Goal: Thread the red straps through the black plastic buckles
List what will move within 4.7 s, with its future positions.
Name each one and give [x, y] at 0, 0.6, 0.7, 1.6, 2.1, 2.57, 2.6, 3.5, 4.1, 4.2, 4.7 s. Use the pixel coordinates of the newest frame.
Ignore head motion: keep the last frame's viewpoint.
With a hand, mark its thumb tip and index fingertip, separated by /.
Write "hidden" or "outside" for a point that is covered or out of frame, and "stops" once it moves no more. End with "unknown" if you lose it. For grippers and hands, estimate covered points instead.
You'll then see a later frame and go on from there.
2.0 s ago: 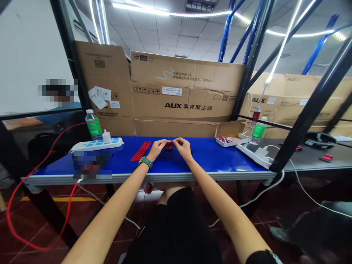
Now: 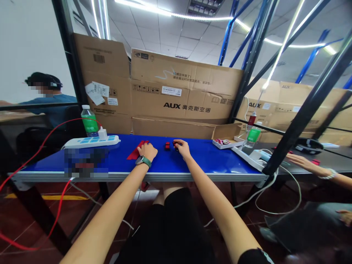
red strap: [140, 152] [157, 146] [157, 146] [157, 147] [178, 155] [180, 157] [180, 157] [177, 154] [181, 153] [181, 153] [170, 155]
black plastic buckle: hidden hidden hidden [187, 148] [186, 144] [186, 141] stops
left hand: [152, 149]/[152, 147] [156, 149]/[155, 148] [157, 149]/[154, 148] [154, 151]/[151, 146] [173, 154]/[177, 155] [175, 158]/[174, 155] [176, 158]/[174, 156] [171, 153]/[174, 153] [177, 159]/[175, 161] [177, 159]/[176, 162] [163, 145]/[166, 147]
right hand: [176, 144]/[174, 141] [173, 147]/[172, 143] [174, 147]/[172, 144] [186, 147]/[187, 146] [188, 147]/[186, 144] [188, 144]/[185, 142] [188, 144]/[185, 142] [187, 143]/[185, 139] [189, 143]/[184, 140] [189, 142]/[184, 139] [185, 143]/[183, 139]

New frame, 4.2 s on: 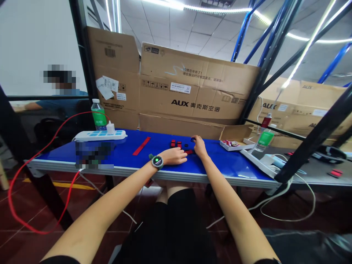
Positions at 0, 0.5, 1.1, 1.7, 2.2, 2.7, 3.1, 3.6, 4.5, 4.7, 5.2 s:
red strap: [188, 153] [177, 154] [184, 157] [174, 155] [174, 143] [173, 143] [173, 142] [175, 143] [175, 144] [170, 150] [170, 150]
black plastic buckle: [193, 140] [192, 139] [188, 138] [165, 141] [164, 141] [167, 142] [170, 144] [173, 145] stops
left hand: [183, 159]/[182, 161] [169, 143]/[173, 145] [177, 154]/[177, 152] [169, 140]/[168, 136] [164, 139]/[165, 142] [168, 142]/[168, 146] [171, 143]/[169, 147] [173, 146]/[175, 148] stops
right hand: [196, 142]/[191, 139] [192, 142]/[190, 138] [189, 140]/[189, 139] [172, 142]/[173, 146] [175, 146]/[173, 145] [174, 144]/[174, 146] [174, 145]/[174, 147] [177, 141]/[174, 145] [178, 146]/[173, 144] stops

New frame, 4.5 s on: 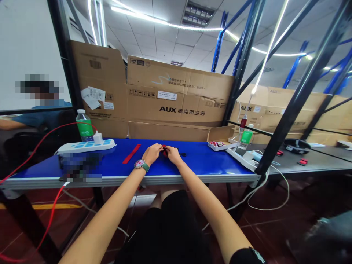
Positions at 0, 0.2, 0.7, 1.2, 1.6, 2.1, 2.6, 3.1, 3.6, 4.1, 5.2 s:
red strap: [164, 148] [160, 154] [159, 155] [160, 155] [163, 155] [164, 151] [167, 155] [165, 151] [167, 155] [162, 155] [172, 156]
black plastic buckle: [163, 152] [164, 151] [164, 150] [164, 151] [162, 149] [155, 145] [162, 152] [160, 152] [158, 153] [157, 154] [161, 153]
left hand: [162, 149]/[163, 151] [160, 147]/[162, 150] [162, 149]/[163, 150] [163, 150]/[164, 149] [162, 150]/[163, 149] [155, 147]/[157, 145] [165, 152]/[166, 150] [165, 156]/[165, 152] [163, 158]/[162, 155] [162, 158]/[161, 154] [160, 154]/[165, 154]
right hand: [167, 150]/[162, 149] [167, 153]/[161, 149] [167, 151]/[162, 151] [167, 150]/[163, 152] [165, 147]/[167, 143] [164, 147]/[167, 143] [164, 154]/[165, 141] [168, 154]/[166, 141] [172, 152]/[168, 146] [164, 157]/[162, 154] [183, 146]/[178, 143]

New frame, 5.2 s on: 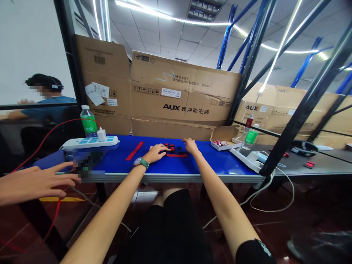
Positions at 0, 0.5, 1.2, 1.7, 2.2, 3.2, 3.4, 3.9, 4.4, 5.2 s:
red strap: [175, 155] [175, 156] [144, 157] [142, 156] [166, 152] [167, 150] [167, 151] [172, 152] [168, 147] [165, 146]
black plastic buckle: [180, 153] [180, 151] [181, 147] [180, 147] [172, 150] [170, 151] [171, 152] [168, 152] [170, 148] [166, 149]
left hand: [164, 153]/[168, 153] [127, 160]/[132, 162] [93, 163]/[94, 176] [74, 161]/[93, 165] [74, 160]/[95, 165] [126, 153]/[132, 152] [87, 153]/[102, 157] [161, 158]/[160, 154] [168, 150]/[166, 148] [164, 144]/[164, 145]
right hand: [186, 145]/[182, 142] [179, 151]/[178, 150] [183, 148]/[180, 144] [181, 146]/[180, 142] [173, 154]/[172, 150] [170, 153]/[170, 153] [169, 154]/[171, 154] [176, 150]/[177, 150] [173, 149]/[171, 148] [167, 147]/[164, 146]

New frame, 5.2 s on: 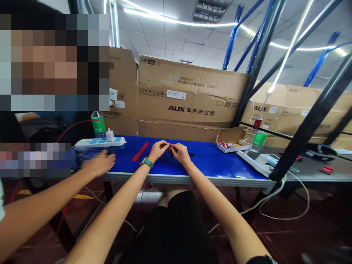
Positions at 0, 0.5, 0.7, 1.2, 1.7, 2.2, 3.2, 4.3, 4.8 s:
left hand: [169, 145]/[169, 146] [169, 145]/[170, 146] [169, 145]/[170, 146] [172, 148]/[171, 149] [172, 148]/[170, 145] [173, 152]/[171, 148] [172, 147]/[171, 144] [172, 147]/[171, 146] [173, 150]/[171, 149]

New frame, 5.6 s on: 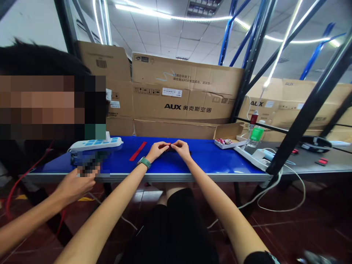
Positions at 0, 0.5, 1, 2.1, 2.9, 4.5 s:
red strap: [169, 146] [170, 147] [167, 149] [168, 150] [170, 150] [193, 143]
black plastic buckle: hidden hidden hidden hidden [171, 153] [193, 146]
left hand: [170, 147]/[170, 146] [169, 147]/[170, 146] [166, 147]/[167, 148] [166, 147]/[169, 148] [168, 147]/[170, 146] [152, 152]/[150, 149]
right hand: [171, 145]/[173, 147] [173, 145]/[173, 146] [169, 148]/[170, 146] [169, 148]/[170, 146] [171, 146]/[170, 145] [194, 144]/[192, 140]

